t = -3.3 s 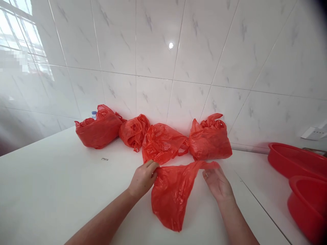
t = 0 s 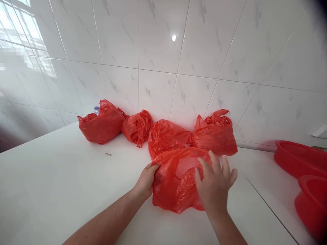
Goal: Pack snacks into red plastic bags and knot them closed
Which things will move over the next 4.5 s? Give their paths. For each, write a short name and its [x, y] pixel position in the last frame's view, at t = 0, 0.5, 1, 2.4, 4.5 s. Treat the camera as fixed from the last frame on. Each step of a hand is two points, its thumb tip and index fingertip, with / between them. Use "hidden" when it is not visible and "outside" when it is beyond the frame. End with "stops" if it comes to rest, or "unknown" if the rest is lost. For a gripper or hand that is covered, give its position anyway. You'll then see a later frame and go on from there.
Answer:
red plastic bag: [178, 180] [182, 174] [176, 193] [164, 184] [163, 186]
left hand: [161, 164]/[162, 166] [154, 161]/[156, 160] [173, 202]/[180, 195] [157, 174]/[158, 172] [146, 162]/[147, 158]
right hand: [198, 168]/[198, 161] [189, 179]/[187, 178] unknown

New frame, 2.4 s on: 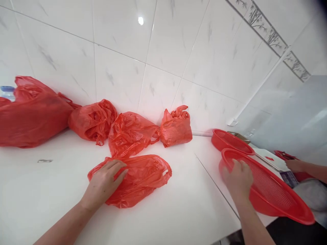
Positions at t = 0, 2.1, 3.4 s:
left hand: [125, 171]/[127, 169] [112, 161]/[112, 156] [112, 165]/[112, 160]

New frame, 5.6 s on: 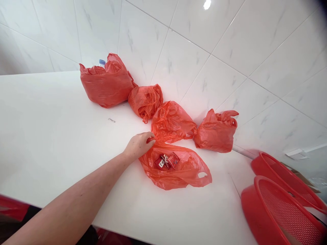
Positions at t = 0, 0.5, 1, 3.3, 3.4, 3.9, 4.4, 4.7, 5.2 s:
red plastic bag: [175, 169] [175, 168] [174, 168] [174, 169] [174, 169] [173, 166] [179, 162] [188, 166] [178, 164]
left hand: [153, 140]/[154, 140] [154, 141]/[155, 140] [154, 141]/[155, 140] [153, 140]/[154, 138] [153, 139]/[154, 138] [154, 136]/[153, 133] [141, 123]/[148, 119] [158, 152]/[160, 140] [165, 150]/[166, 149]

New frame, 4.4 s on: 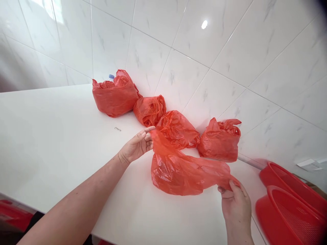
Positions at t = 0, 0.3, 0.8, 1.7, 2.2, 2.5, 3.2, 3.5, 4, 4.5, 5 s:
red plastic bag: [184, 171] [192, 176] [183, 174] [178, 174] [182, 178] [178, 178] [182, 181] [183, 180] [183, 182] [183, 181] [185, 185]
left hand: [147, 133]/[153, 129] [162, 161]/[164, 149] [169, 158]/[170, 158] unknown
right hand: [230, 180]/[228, 180] [265, 201]/[240, 177] [203, 165]/[200, 159] [196, 163]/[197, 169] [197, 167]/[197, 174] [178, 174]/[179, 154] [187, 165]/[186, 169] [196, 162]/[190, 166] [191, 166]/[188, 175] [184, 169]/[181, 161] [185, 176]/[183, 159]

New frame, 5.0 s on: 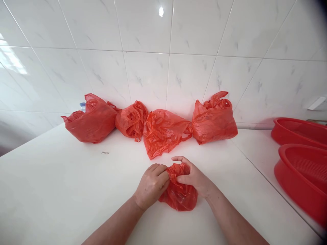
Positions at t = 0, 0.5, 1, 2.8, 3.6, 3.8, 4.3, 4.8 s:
red plastic bag: [180, 189] [182, 185] [183, 179] [82, 152] [88, 159] stops
red plastic bag: hidden hidden hidden hidden hidden hidden [169, 152] [209, 186]
crumpled loose red plastic bag: [165, 132] [165, 132] [165, 132] [165, 132] [163, 134] [161, 135] [171, 134] [179, 133]
left hand: [164, 175]/[166, 182] [173, 179]/[170, 182] [169, 179]/[163, 185] [99, 150]/[74, 148] [137, 148]/[140, 145] [136, 148]/[140, 144] [155, 154]/[155, 145] [157, 142]/[154, 137]
right hand: [177, 180]/[173, 160] [183, 169]/[178, 165] [195, 156]/[196, 154] [176, 166]/[175, 169] [179, 160]/[177, 157] [175, 155]/[175, 148] [178, 158]/[175, 157] [213, 159]/[212, 164]

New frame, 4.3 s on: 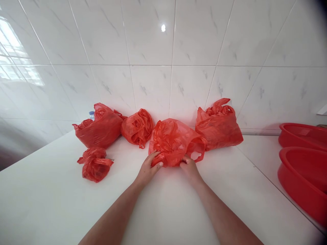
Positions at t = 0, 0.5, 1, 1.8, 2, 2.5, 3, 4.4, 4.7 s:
red plastic bag: [174, 159] [215, 195] [198, 192] [189, 168] [188, 165] [189, 168] [188, 177] [199, 186] [196, 173]
crumpled loose red plastic bag: [175, 141] [182, 139] [175, 137] stops
left hand: [160, 161]/[159, 152] [161, 149]/[158, 143] [184, 163]/[183, 156] [182, 168]/[182, 166] [184, 169]/[181, 167] [161, 161]/[159, 156] [179, 170]/[173, 158] [175, 171]/[172, 171] [163, 157]/[160, 158]
right hand: [182, 165]/[179, 164] [218, 166]/[218, 172] [213, 166]/[214, 172] [230, 159]/[224, 155] [216, 161]/[207, 158] [219, 168]/[220, 164] [204, 177]/[213, 178] unknown

